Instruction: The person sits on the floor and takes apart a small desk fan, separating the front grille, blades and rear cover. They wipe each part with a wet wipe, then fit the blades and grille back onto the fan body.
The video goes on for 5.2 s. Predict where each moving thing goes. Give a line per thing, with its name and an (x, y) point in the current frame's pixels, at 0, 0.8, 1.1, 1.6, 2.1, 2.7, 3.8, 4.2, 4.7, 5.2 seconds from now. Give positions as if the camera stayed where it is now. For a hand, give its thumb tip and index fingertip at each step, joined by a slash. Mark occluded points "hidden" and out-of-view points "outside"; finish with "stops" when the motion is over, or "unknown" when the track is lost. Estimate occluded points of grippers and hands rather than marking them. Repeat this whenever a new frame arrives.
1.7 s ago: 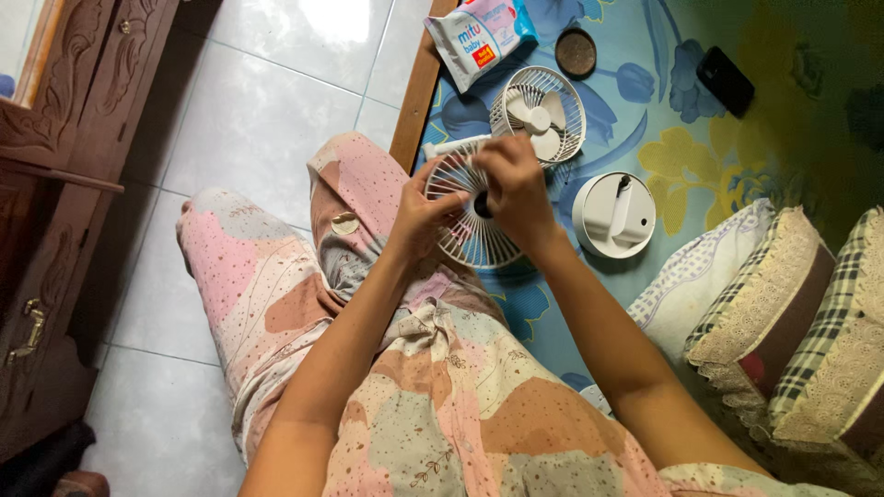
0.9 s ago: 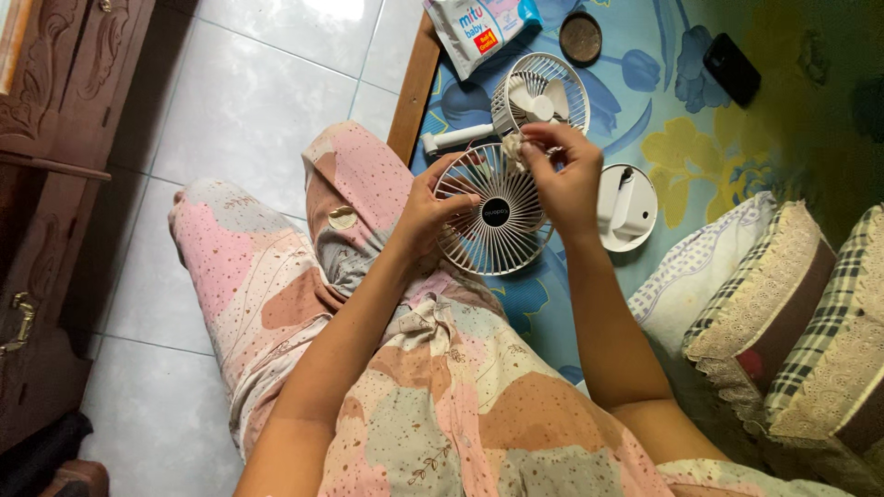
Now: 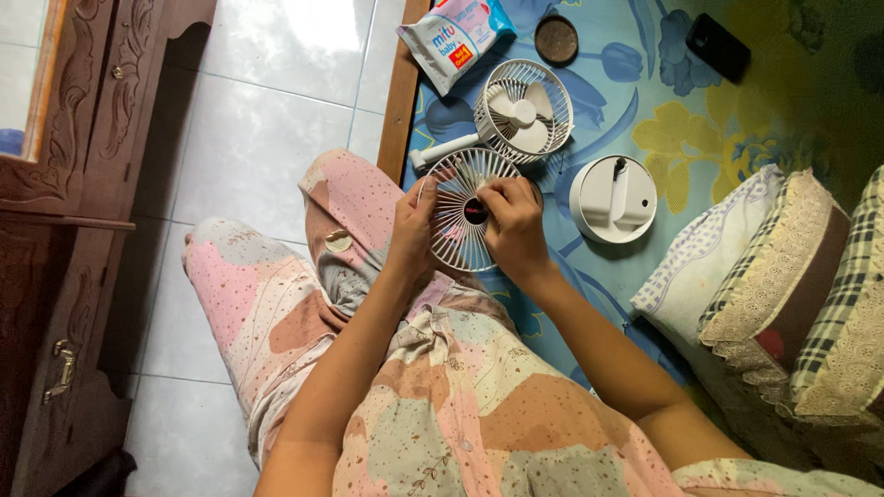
white round front fan grille: (475, 210) (482, 233) (478, 231) (480, 225) (474, 191) (478, 226) (479, 231) (486, 238) (470, 195) (466, 186)
crumpled white wet wipe: (485, 186) (474, 170) (478, 193) (501, 216) (483, 179) (468, 171) (457, 185) (481, 182) (511, 180) (477, 179)
left hand: (430, 180)/(453, 176) (453, 189)/(467, 198) (451, 188)/(464, 198) (446, 181)/(460, 191) (432, 176)/(442, 163) (451, 191)/(457, 173) (431, 177)/(457, 184) (448, 179)/(468, 189) (385, 167)/(439, 160) (452, 191)/(450, 164)
right hand: (491, 208)/(482, 193) (487, 184)/(472, 166) (486, 228)/(471, 198) (519, 214)/(500, 203) (495, 189)/(489, 171) (482, 189)/(466, 174) (474, 210)/(453, 194) (499, 237)/(483, 227) (516, 182)/(510, 167) (488, 192)/(479, 175)

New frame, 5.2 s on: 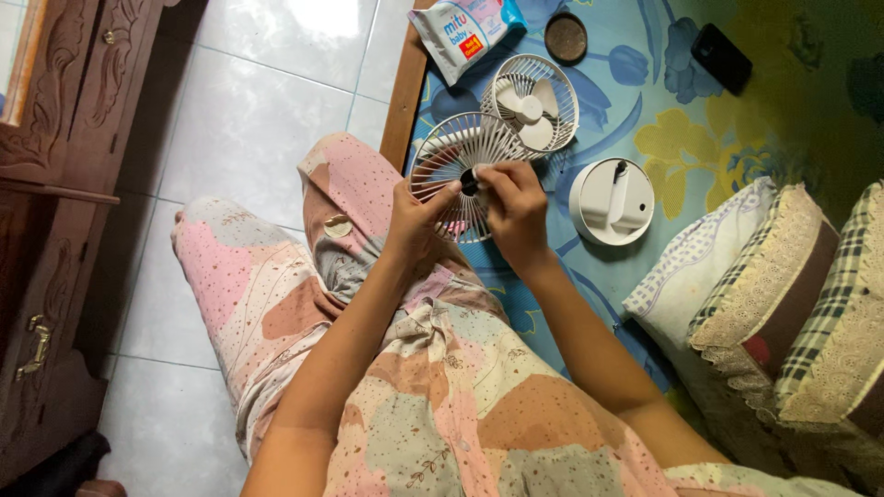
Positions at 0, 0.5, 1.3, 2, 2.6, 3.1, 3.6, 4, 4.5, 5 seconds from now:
white round front fan grille: (470, 179) (469, 189) (474, 204) (477, 196) (479, 207) (478, 211) (485, 207) (469, 155) (478, 188) (472, 193)
crumpled white wet wipe: (482, 173) (483, 160) (483, 143) (497, 195) (465, 148) (482, 185) (498, 160) (507, 155) (502, 131) (484, 170)
left hand: (456, 184)/(455, 156) (451, 191)/(455, 169) (458, 199)/(462, 180) (458, 191)/(461, 164) (463, 203)/(466, 180) (467, 204)/(467, 183) (468, 198)/(457, 179) (451, 170)/(447, 150) (456, 187)/(456, 171) (447, 186)/(451, 174)
right hand: (493, 187)/(485, 169) (495, 190)/(484, 172) (494, 160)/(482, 147) (515, 210)/(496, 194) (479, 168)/(466, 155) (491, 212)/(479, 202) (506, 163)/(497, 136) (514, 160)/(514, 144) (507, 137)/(498, 119) (495, 191)/(481, 178)

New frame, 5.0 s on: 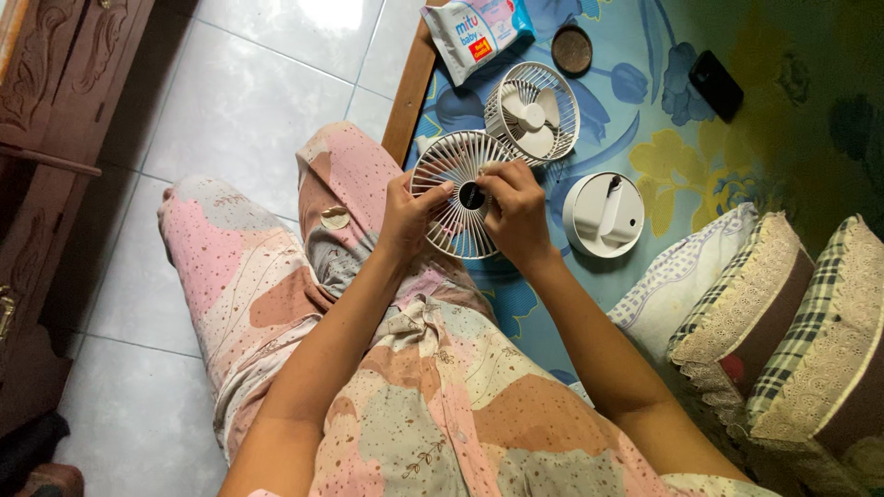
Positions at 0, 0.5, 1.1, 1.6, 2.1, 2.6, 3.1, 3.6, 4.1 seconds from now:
white round front fan grille: (471, 195) (474, 197) (474, 210) (482, 205) (472, 188) (461, 169) (448, 156) (450, 187) (390, 116)
crumpled white wet wipe: (485, 173) (474, 172) (472, 166) (513, 169) hidden hidden hidden hidden hidden
left hand: (447, 186)/(452, 174) (456, 186)/(457, 173) (456, 198)/(459, 187) (470, 202)/(472, 178) (454, 209)/(463, 171) (426, 201)/(443, 164) (406, 187)/(415, 172) (430, 184)/(438, 169) (337, 129)/(344, 126)
right hand: (494, 194)/(482, 180) (484, 193)/(475, 174) (483, 194)/(467, 174) (521, 188)/(506, 165) (525, 152)/(509, 124) (523, 150)/(497, 113) (524, 129)/(508, 95) (487, 151)/(462, 120) (452, 194)/(438, 185)

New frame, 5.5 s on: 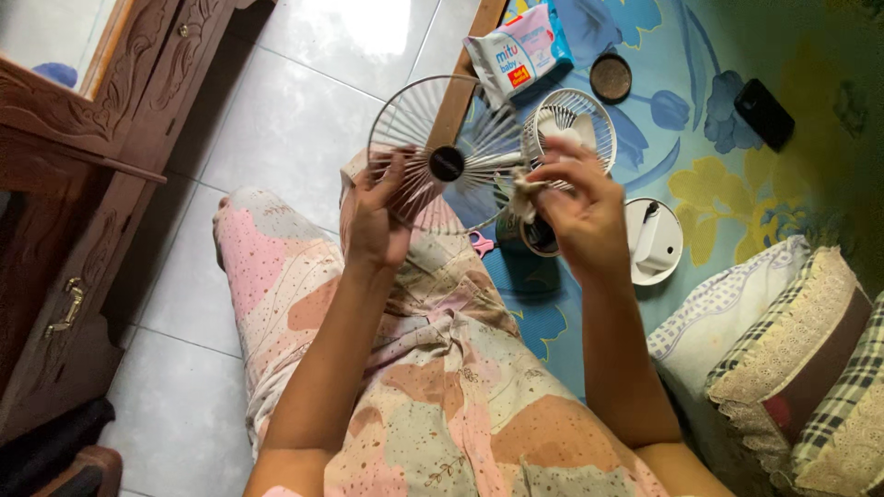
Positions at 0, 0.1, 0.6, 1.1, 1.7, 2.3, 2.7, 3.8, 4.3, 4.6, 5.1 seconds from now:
white round front fan grille: (446, 157) (463, 161) (439, 159) (465, 180) (455, 172) (468, 187) (477, 211) (477, 211) (466, 199) (465, 204) (476, 195)
crumpled white wet wipe: (524, 195) (513, 200) (480, 249) (465, 182) (473, 227) (524, 146) (484, 182) (472, 169) (505, 160) (475, 187) (515, 162)
left hand: (396, 161)/(408, 155) (409, 152)/(417, 144) (379, 153)/(408, 143) (416, 167)/(453, 172) (380, 151)/(421, 129) (440, 201)/(457, 180) (447, 240)/(464, 176) (448, 223)/(462, 169) (426, 200)/(437, 140) (431, 201)/(435, 141) (434, 199)/(437, 146)
right hand: (538, 200)/(531, 179) (522, 198)/(516, 181) (491, 257)/(483, 252) (471, 187)/(465, 170) (484, 234)/(476, 222) (525, 165)/(537, 134) (492, 204)/(484, 184) (474, 209)/(460, 190) (508, 173)/(509, 150) (486, 206)/(476, 181) (529, 183)/(515, 156)

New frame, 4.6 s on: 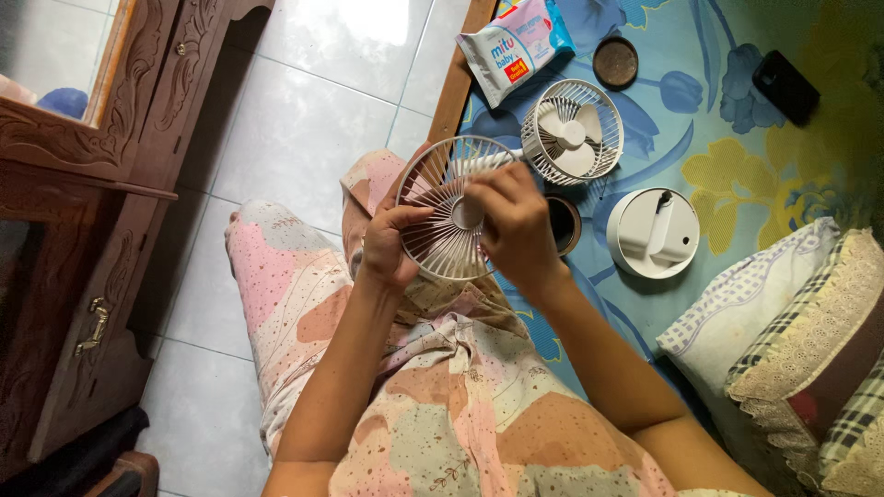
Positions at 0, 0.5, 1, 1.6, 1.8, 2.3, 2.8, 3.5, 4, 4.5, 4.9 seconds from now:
white round front fan grille: (464, 210) (478, 201) (462, 194) (480, 184) (496, 193) (497, 186) (485, 188) (490, 190) (535, 190) (645, 231) (610, 292)
crumpled white wet wipe: (472, 193) (514, 166) (533, 186) (545, 193) (510, 203) (507, 232) (511, 183) (479, 183) (561, 243) (631, 283) (604, 334)
left hand: (429, 209)/(431, 147) (432, 207)/(433, 152) (410, 201)/(426, 170) (418, 180)/(447, 161) (432, 185)/(463, 173) (423, 183)/(459, 172) (414, 183)/(451, 169) (428, 187)/(454, 196) (471, 168)/(499, 173) (473, 181)/(489, 181) (464, 181)/(479, 179)
right hand: (485, 212)/(472, 188) (528, 185)/(512, 159) (546, 203)/(537, 182) (553, 198)/(547, 183) (513, 224)/(502, 209) (509, 245)/(501, 234) (511, 199)/(509, 180) (487, 193)/(478, 178) (564, 242)/(552, 216) (636, 284)/(637, 265) (600, 338)/(600, 313)

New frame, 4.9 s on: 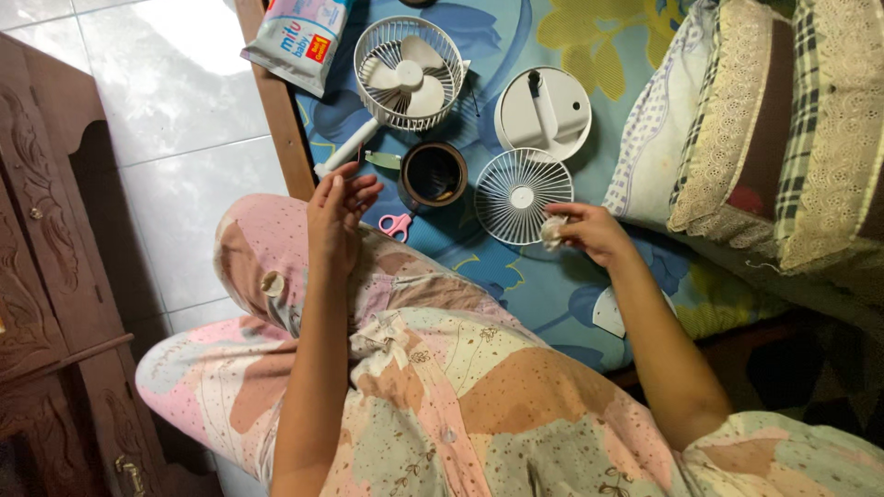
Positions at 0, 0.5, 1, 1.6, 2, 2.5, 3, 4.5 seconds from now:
crumpled white wet wipe: (554, 231) (573, 139) (438, 105) (336, 140) (336, 140) hidden hidden hidden
Mitu baby wipes pack: (300, 37) (300, 37) (300, 37) (300, 37) (304, 20) (268, 71) (304, 130) (287, 221)
left hand: (336, 177)/(353, 165) (338, 183)/(350, 169) (340, 172)/(356, 160) (290, 178)/(289, 166) (290, 172)/(291, 160) (312, 176)/(297, 161) (316, 191)/(317, 173) (292, 226)/(302, 206)
right hand: (557, 234)/(547, 211) (582, 131)/(589, 120) (466, 91)/(451, 77) (345, 120)/(348, 101) (307, 49)/(330, 46) (319, 122)/(316, 105) (339, 110)/(337, 67) (344, 183)/(323, 171)

